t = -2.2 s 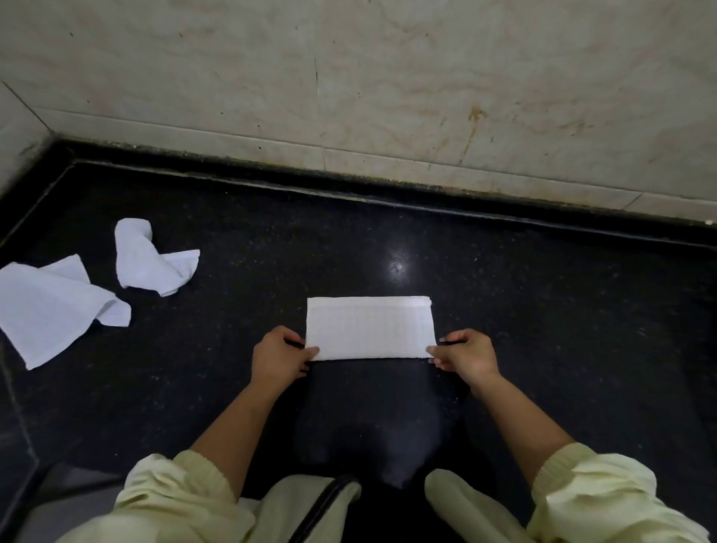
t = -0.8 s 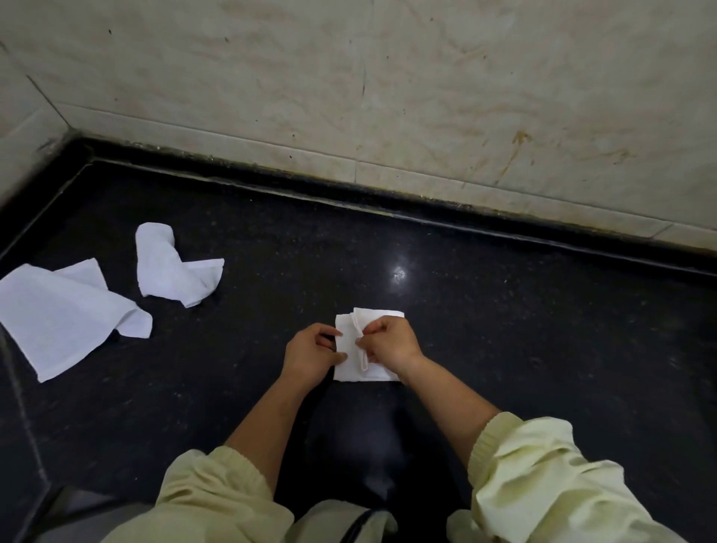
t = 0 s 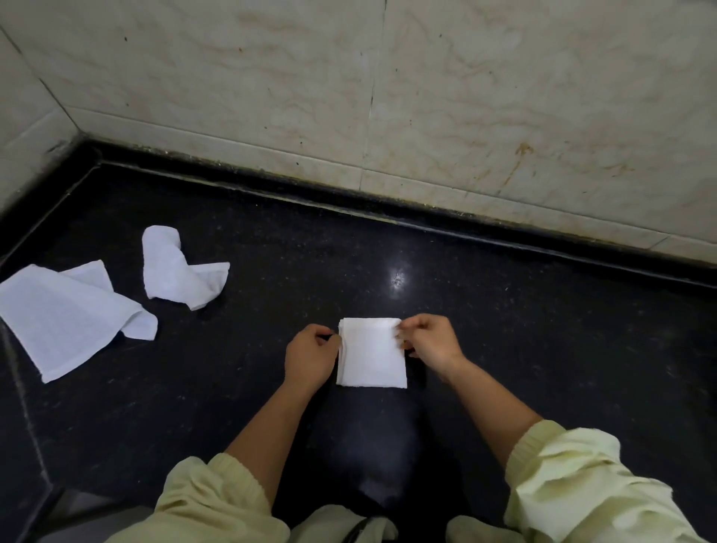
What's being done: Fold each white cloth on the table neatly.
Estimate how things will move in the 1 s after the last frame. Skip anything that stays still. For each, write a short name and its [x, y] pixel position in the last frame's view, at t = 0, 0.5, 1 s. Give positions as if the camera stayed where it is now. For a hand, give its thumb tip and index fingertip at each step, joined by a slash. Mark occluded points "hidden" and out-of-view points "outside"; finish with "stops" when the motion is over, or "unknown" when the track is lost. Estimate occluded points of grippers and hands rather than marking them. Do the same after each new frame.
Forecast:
left hand: [336, 336]/[333, 333] [340, 355]/[336, 334] [359, 340]/[364, 349]
right hand: [405, 335]/[398, 332] [396, 352]/[401, 349] [394, 330]/[397, 326]

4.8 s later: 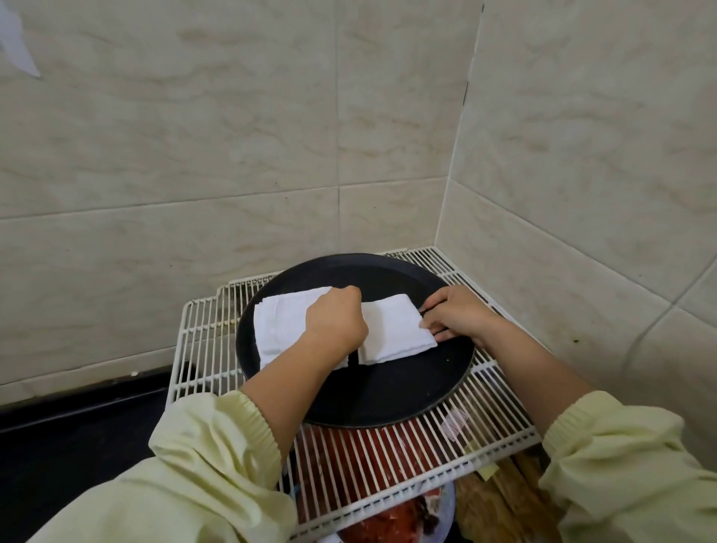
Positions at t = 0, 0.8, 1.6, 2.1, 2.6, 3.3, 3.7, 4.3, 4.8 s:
white square cloth: [394, 329] [358, 357] hidden hidden hidden hidden hidden hidden hidden
left hand: [352, 318]/[353, 301] [26, 389]/[34, 366] unknown
right hand: [424, 326]/[420, 314] [99, 379]/[109, 351] outside unknown

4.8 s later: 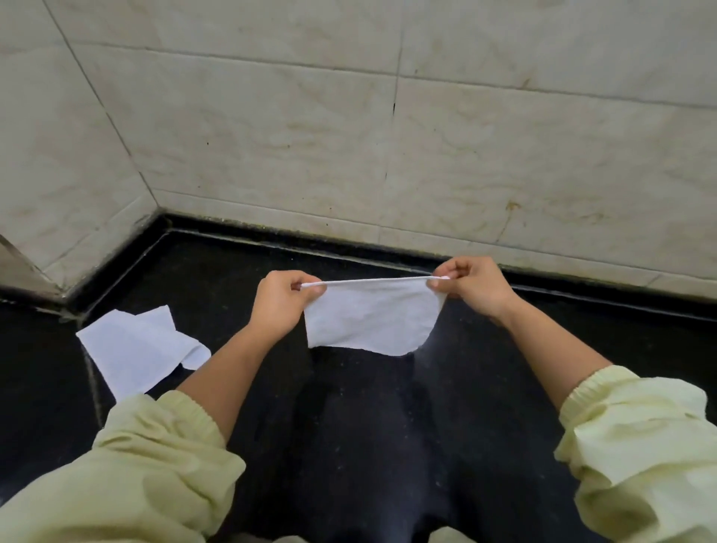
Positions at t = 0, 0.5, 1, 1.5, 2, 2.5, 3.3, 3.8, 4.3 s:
white square cloth: [373, 316] [390, 315] [376, 395] [376, 387] [375, 386] [375, 384] [374, 386] [365, 382] [342, 379]
left hand: [319, 284]/[322, 285] [329, 310]/[331, 307] [321, 399]/[325, 399] [324, 360]/[328, 370] [322, 354]/[317, 360] [327, 375]/[307, 376] [324, 399]/[313, 377] [324, 396]/[320, 343] [318, 390]/[321, 372]
right hand: [427, 284]/[435, 281] [455, 307]/[453, 299] [439, 403]/[437, 394] [432, 370]/[430, 368] [430, 364]/[430, 365] [423, 392]/[446, 408] [423, 403]/[433, 409] [414, 374]/[417, 363] [341, 376]/[342, 367]

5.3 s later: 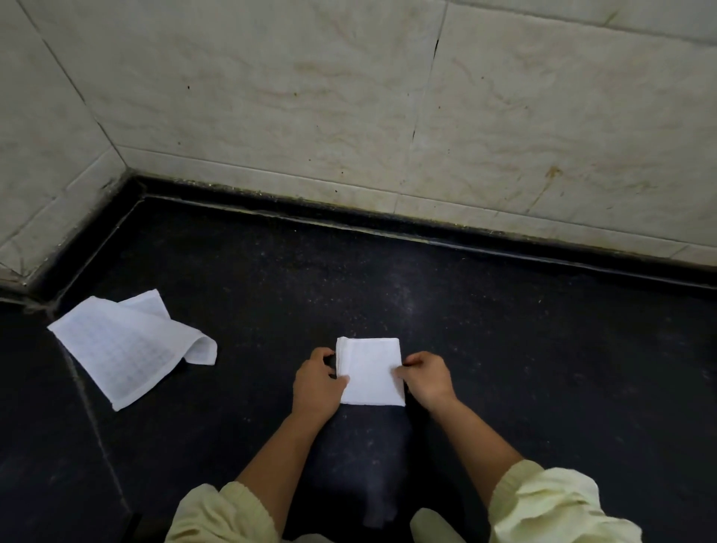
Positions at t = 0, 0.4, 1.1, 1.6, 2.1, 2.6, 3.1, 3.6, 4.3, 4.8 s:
white square cloth: [371, 372] [366, 365] [438, 368] outside outside outside outside outside outside outside
left hand: [345, 375]/[331, 352] [347, 380]/[333, 359] [416, 363]/[417, 347] [660, 379]/[653, 365] outside outside outside outside outside outside
right hand: [397, 370]/[399, 366] [378, 353]/[381, 349] [464, 365]/[466, 359] outside/[716, 393] outside outside outside outside outside outside

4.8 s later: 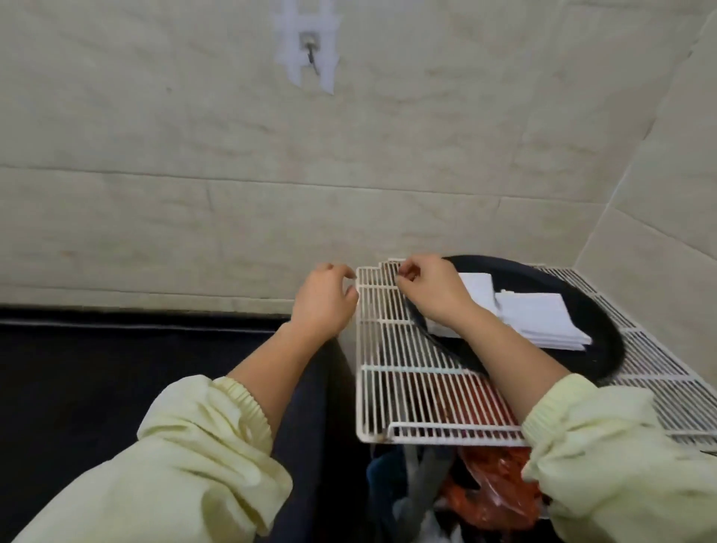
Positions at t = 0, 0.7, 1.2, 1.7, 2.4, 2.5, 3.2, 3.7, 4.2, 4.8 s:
left hand: [353, 283]/[351, 273] outside outside outside outside outside outside outside outside outside
right hand: [399, 277]/[399, 279] outside outside outside outside outside outside outside outside outside

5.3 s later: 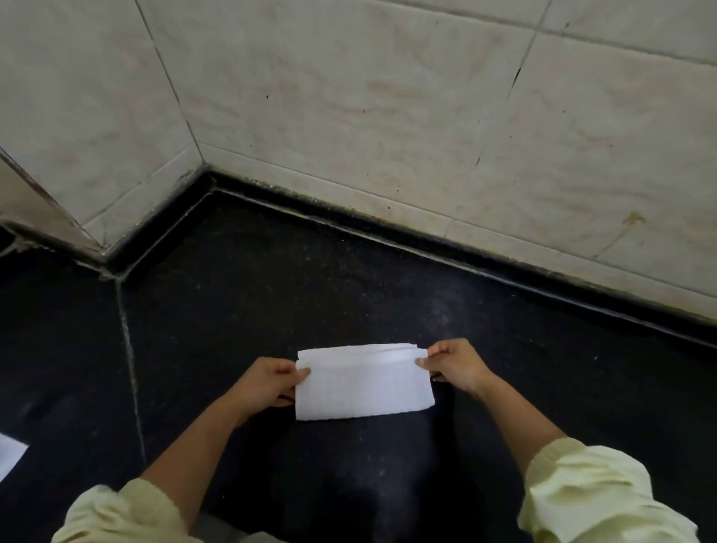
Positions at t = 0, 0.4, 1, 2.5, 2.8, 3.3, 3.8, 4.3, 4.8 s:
white square cloth: [364, 382] [362, 378] [361, 376] [330, 377] [327, 377] [328, 381] [331, 379] [330, 380] [323, 367]
left hand: [310, 369]/[312, 380] [305, 353]/[301, 371] [304, 363]/[288, 389] [301, 400]/[291, 405] [302, 400]/[290, 406] [290, 401]/[290, 402] [308, 391]/[289, 369] [300, 394]/[286, 369] [301, 373]/[298, 381]
right hand: [419, 363]/[424, 366] [417, 351]/[419, 354] [418, 353]/[430, 363] [331, 371]/[336, 368] [307, 378]/[313, 374] [317, 369]/[315, 370] [348, 384]/[359, 384] [338, 388]/[352, 386] [327, 359]/[325, 345]

